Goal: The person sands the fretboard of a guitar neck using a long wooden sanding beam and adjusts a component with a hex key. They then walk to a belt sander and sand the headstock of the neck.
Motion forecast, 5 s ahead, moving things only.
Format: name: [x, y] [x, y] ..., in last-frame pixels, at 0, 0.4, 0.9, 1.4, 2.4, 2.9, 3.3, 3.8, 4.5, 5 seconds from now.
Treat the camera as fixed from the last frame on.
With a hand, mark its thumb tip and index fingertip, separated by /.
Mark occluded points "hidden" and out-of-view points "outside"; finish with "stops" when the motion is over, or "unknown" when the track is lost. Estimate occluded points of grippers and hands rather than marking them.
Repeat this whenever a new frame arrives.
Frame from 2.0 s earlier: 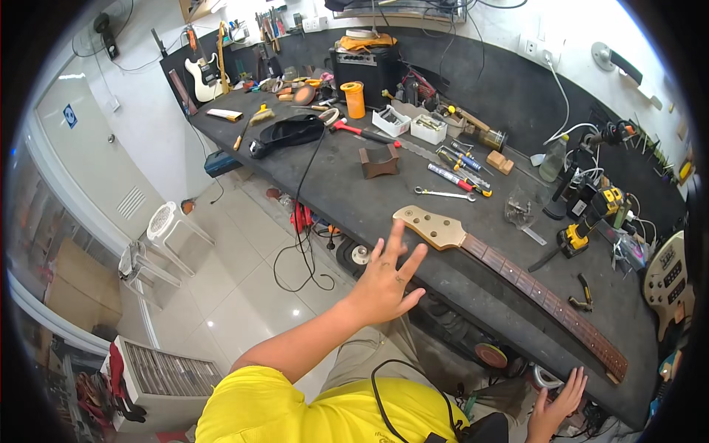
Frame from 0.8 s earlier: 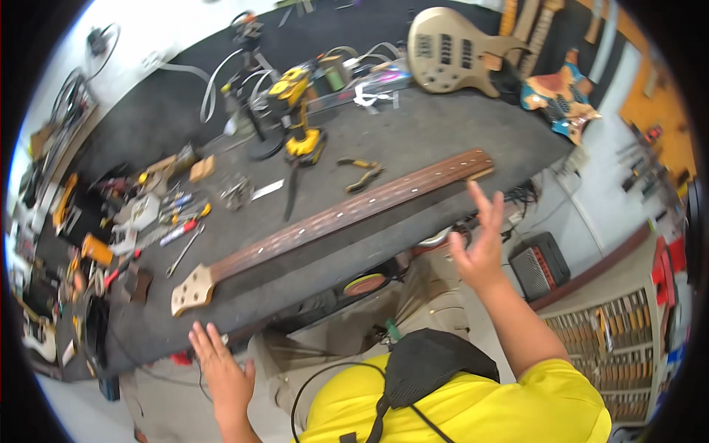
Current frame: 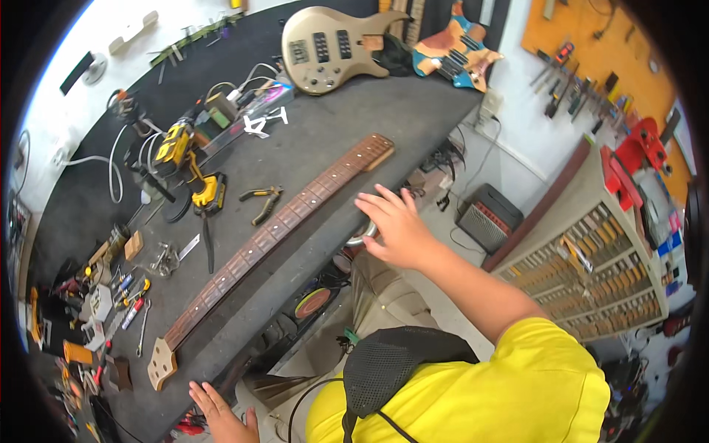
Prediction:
long reddish sanding beam: [543, 208] [543, 208] [543, 208] [542, 209] [548, 168] [172, 198] [199, 299] [222, 295] [234, 282] [238, 281]
left hand: [239, 413]/[200, 384] [215, 395]/[163, 379] [270, 356]/[232, 325] [273, 354]/[231, 318] [272, 349]/[244, 308] [199, 350]/[180, 330] [144, 396]/[124, 383] [185, 376]/[150, 358] [196, 366]/[162, 346] [196, 370]/[162, 348]
right hand: [372, 240]/[358, 199] [371, 251]/[354, 208] [486, 190]/[493, 185] [547, 190]/[562, 205] [545, 159]/[550, 154] [334, 209]/[309, 138] [259, 284]/[241, 247] [252, 305]/[223, 276] [372, 186]/[350, 155] [374, 183]/[348, 156]

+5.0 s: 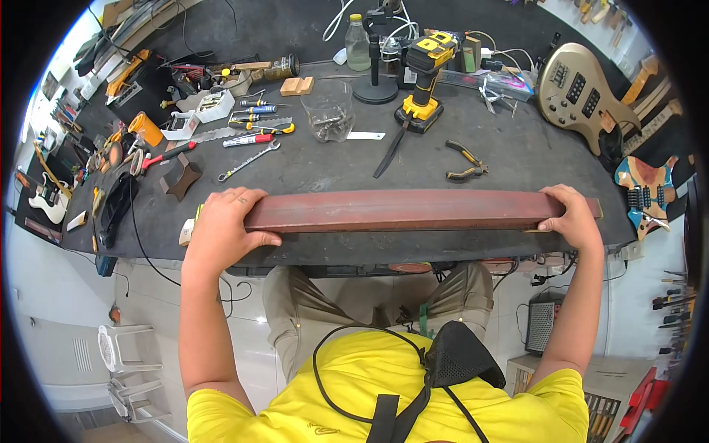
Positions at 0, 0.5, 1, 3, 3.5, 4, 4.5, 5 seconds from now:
long reddish sanding beam: [404, 209] [395, 198] [403, 173] [421, 176] stops
thin metal tool: hidden hidden hidden hidden hidden [357, 248] [330, 223] [305, 200]
left hand: [276, 241]/[262, 196] [281, 230]/[270, 187] [274, 176]/[264, 145] [310, 257]/[302, 236] [321, 251]/[312, 230] [340, 265]/[336, 228] [326, 288]/[325, 280] [315, 149]/[316, 142]
right hand: [543, 234]/[544, 196] [548, 223]/[549, 185] [560, 184]/[566, 170] outside outside [389, 215]/[375, 210] [324, 294]/[317, 277] [540, 225]/[540, 218]

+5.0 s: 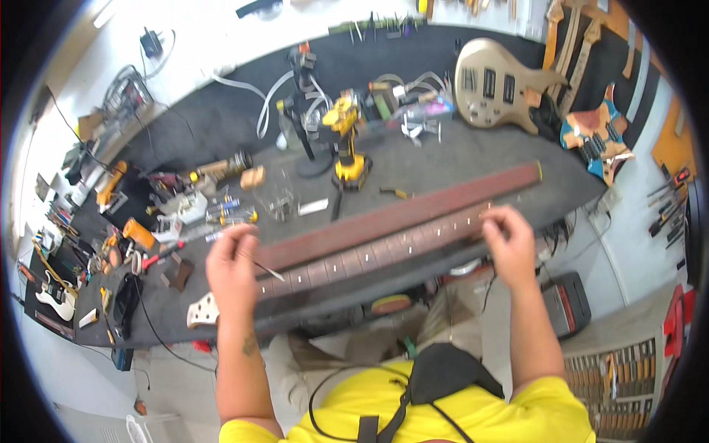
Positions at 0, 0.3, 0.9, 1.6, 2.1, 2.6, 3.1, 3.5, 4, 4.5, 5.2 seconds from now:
long reddish sanding beam: [388, 220] [388, 220] [388, 220] [388, 220] [388, 220] [388, 220] [388, 220] [377, 248] [369, 211] [372, 262] [380, 268]
thin metal tool: [269, 271] [422, 243] [400, 5] hidden hidden hidden hidden hidden hidden hidden hidden
left hand: [265, 232]/[266, 227] [398, 253]/[408, 238] [318, 294]/[317, 281] [326, 302]/[319, 289] [326, 300]/[319, 287] [331, 307]/[325, 293] [326, 306]/[320, 292] [298, 283]/[292, 260] [236, 274]/[237, 241] [231, 308]/[227, 286] [223, 286]/[216, 295]
right hand: [474, 227]/[473, 220] [397, 259]/[394, 246] outside/[401, 2] outside outside outside outside [513, 176]/[491, 156] [534, 177]/[516, 154] [524, 208]/[512, 193] [532, 180]/[531, 188]

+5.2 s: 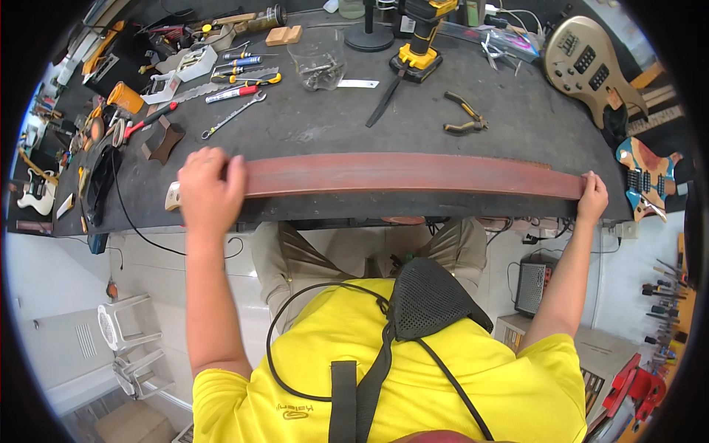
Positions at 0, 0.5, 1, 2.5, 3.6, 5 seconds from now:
long reddish sanding beam: [399, 173] [376, 181] [379, 173] [358, 151] [337, 176] [394, 104]
left hand: [218, 162]/[206, 172] [194, 165]/[186, 174] [192, 159]/[184, 167] [192, 146]/[186, 152] [168, 170]/[161, 180] [225, 105]/[213, 110]
right hand: [585, 169]/[579, 174] [574, 174]/[569, 179] [574, 168]/[571, 170] [566, 148]/[565, 160] [559, 161]/[557, 168] [566, 116]/[562, 126]

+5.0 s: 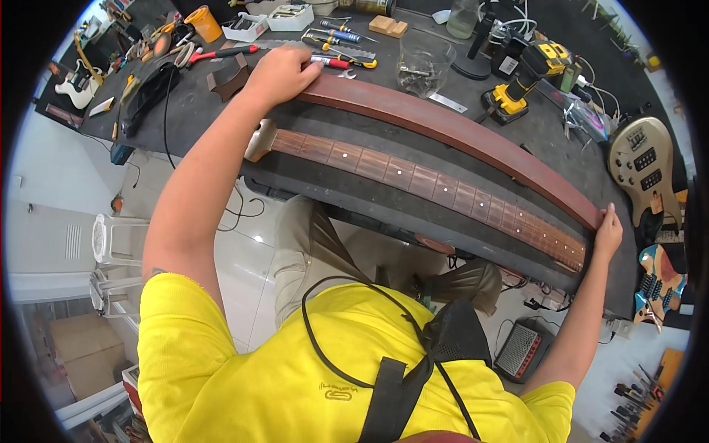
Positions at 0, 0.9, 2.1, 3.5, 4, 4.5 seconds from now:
wooden bass guitar neck: [415, 179] [415, 179] [415, 179] [415, 179] [395, 177] [406, 177]
long reddish sanding beam: [465, 133] [466, 137] [466, 137] [462, 141] [458, 129] [502, 143]
left hand: [310, 69]/[294, 69] [512, 265]/[517, 198] [369, 188]/[371, 152] [337, 169]/[325, 130] [341, 172]/[328, 134] [375, 186]/[380, 134]
right hand: [610, 204]/[604, 211] [605, 273]/[598, 268] [599, 267]/[591, 275] [550, 208]/[562, 177] [562, 201]/[572, 171] [561, 247]/[570, 227]

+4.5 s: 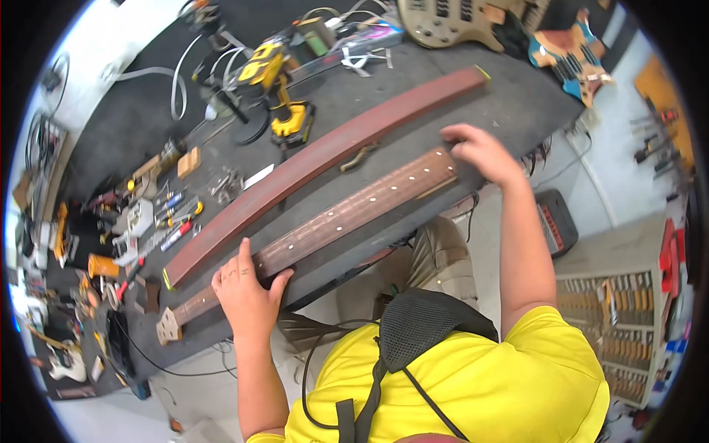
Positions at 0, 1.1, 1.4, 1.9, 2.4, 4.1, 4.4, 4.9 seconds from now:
wooden bass guitar neck: [310, 235] [216, 305] [244, 281] [267, 243] [278, 259] [262, 255] [268, 259] [269, 262]
left hand: [279, 278]/[242, 248] [182, 312]/[165, 291] [192, 321]/[173, 297] [261, 293]/[223, 266] [276, 291]/[248, 272] [383, 222]/[359, 180] [379, 237]/[356, 193] [381, 240]/[356, 194]
right hand: [448, 155]/[441, 131] [482, 399]/[560, 249] [450, 333]/[476, 234] [396, 215]/[382, 167] [374, 41]/[388, 54] [428, 188]/[431, 185] [431, 207]/[436, 207] [433, 206]/[433, 201]

